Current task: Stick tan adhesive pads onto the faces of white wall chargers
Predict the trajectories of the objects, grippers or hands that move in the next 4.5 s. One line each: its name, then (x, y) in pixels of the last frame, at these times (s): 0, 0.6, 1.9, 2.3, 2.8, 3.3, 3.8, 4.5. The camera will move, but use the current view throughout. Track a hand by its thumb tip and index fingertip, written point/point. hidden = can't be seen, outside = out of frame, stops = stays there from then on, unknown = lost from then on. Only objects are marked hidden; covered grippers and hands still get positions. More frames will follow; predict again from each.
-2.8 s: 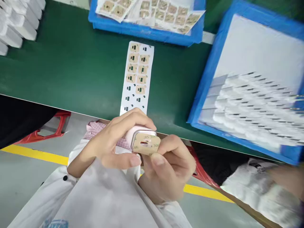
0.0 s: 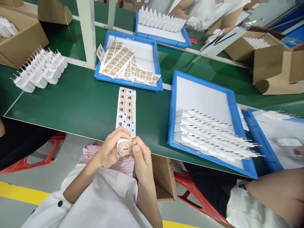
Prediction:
white wall charger: (123, 146) (124, 141) (277, 167) (262, 158) hidden hidden hidden hidden
tan adhesive pad: (129, 118) (129, 118) (129, 118) (129, 118) (129, 118) (129, 118) (128, 115) (133, 127)
left hand: (125, 157)/(131, 143) (125, 147)/(129, 137) (108, 113)/(110, 115) (107, 114)/(110, 116) (124, 115)/(125, 115) (127, 115)/(132, 107) (127, 115)/(132, 109) (95, 95)/(95, 86)
right hand: (130, 142)/(133, 153) (134, 134)/(131, 149) (272, 157)/(275, 163) (270, 151)/(252, 157) (301, 160)/(257, 152) (134, 115)/(131, 110) (134, 112)/(131, 115) (138, 127)/(138, 131)

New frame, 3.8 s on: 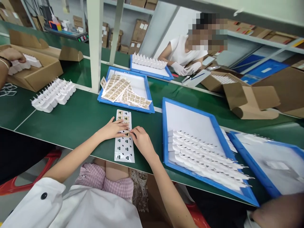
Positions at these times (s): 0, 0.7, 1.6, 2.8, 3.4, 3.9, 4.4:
white wall charger: hidden hidden (73, 124) (143, 178) (130, 172) stops
tan adhesive pad: (126, 134) (131, 145) (138, 147) (172, 166) (158, 168) (132, 175) (133, 174)
left hand: (125, 134)/(129, 128) (98, 115)/(98, 108) (75, 123)/(71, 118) (144, 189)/(144, 165) (140, 188)/(138, 167) (133, 187)/(139, 166) (135, 186)/(140, 167)
right hand: (131, 131)/(129, 134) (135, 146)/(135, 150) (138, 151)/(138, 156) (167, 170)/(161, 181) (158, 169)/(158, 185) (137, 177)/(138, 190) (137, 174)/(140, 190)

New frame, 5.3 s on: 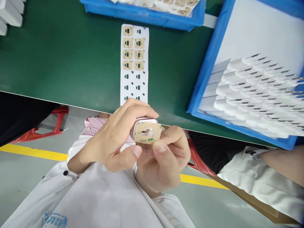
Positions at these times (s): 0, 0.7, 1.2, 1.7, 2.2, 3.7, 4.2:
white wall charger: (143, 127) (144, 126) (141, 119) (139, 118) (139, 115) outside outside
tan adhesive pad: (147, 132) (147, 130) (143, 121) (140, 119) (139, 118) hidden hidden
left hand: (151, 151)/(161, 120) (146, 135)/(160, 118) (145, 129)/(156, 113) (135, 127)/(149, 114) (133, 124)/(153, 102) (163, 114)/(175, 87) (119, 88)/(122, 80)
right hand: (156, 136)/(156, 152) (156, 135)/(156, 149) (150, 125)/(159, 136) (135, 120)/(144, 129) (135, 112)/(149, 127) outside outside

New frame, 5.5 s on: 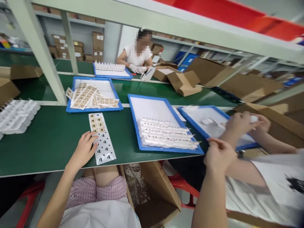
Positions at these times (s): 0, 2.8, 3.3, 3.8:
white wall charger: hidden (107, 173) (94, 179) (93, 180)
tan adhesive pad: hidden (113, 149) (100, 179) (98, 183)
left hand: (96, 142)/(98, 138) (112, 200)/(106, 166) (101, 189)/(98, 169) (99, 197)/(102, 171)
right hand: (209, 137)/(203, 137) (115, 150)/(117, 157) (112, 178)/(111, 188) (108, 184)/(108, 194)

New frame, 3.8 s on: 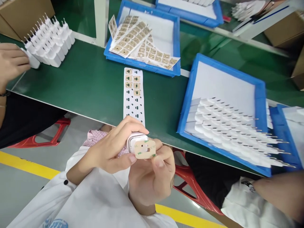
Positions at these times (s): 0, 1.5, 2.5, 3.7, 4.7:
white wall charger: (136, 142) (140, 140) (138, 137) (138, 125) (151, 136)
tan adhesive pad: (145, 149) (145, 146) (140, 140) (139, 127) hidden
left hand: (145, 166)/(151, 137) (150, 162)/(154, 136) (146, 148)/(149, 133) (135, 130)/(138, 115) (161, 135)/(156, 135)
right hand: (156, 155)/(150, 164) (155, 150)/(151, 161) (147, 144)/(146, 154) (145, 117)/(141, 127) (171, 133)/(147, 126)

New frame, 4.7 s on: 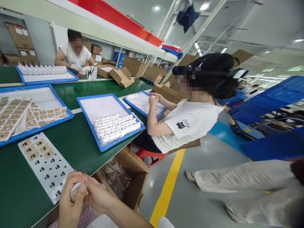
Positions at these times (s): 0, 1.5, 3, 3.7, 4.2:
tan adhesive pad: (48, 154) (48, 154) (51, 158) (57, 173) (62, 177)
left hand: (82, 183)/(83, 183) (36, 176)/(43, 170) (46, 160)/(50, 150) unknown
right hand: (85, 176)/(76, 181) (115, 104)/(116, 105) (54, 152)/(55, 156) (55, 178)/(65, 174) (62, 178)/(72, 180)

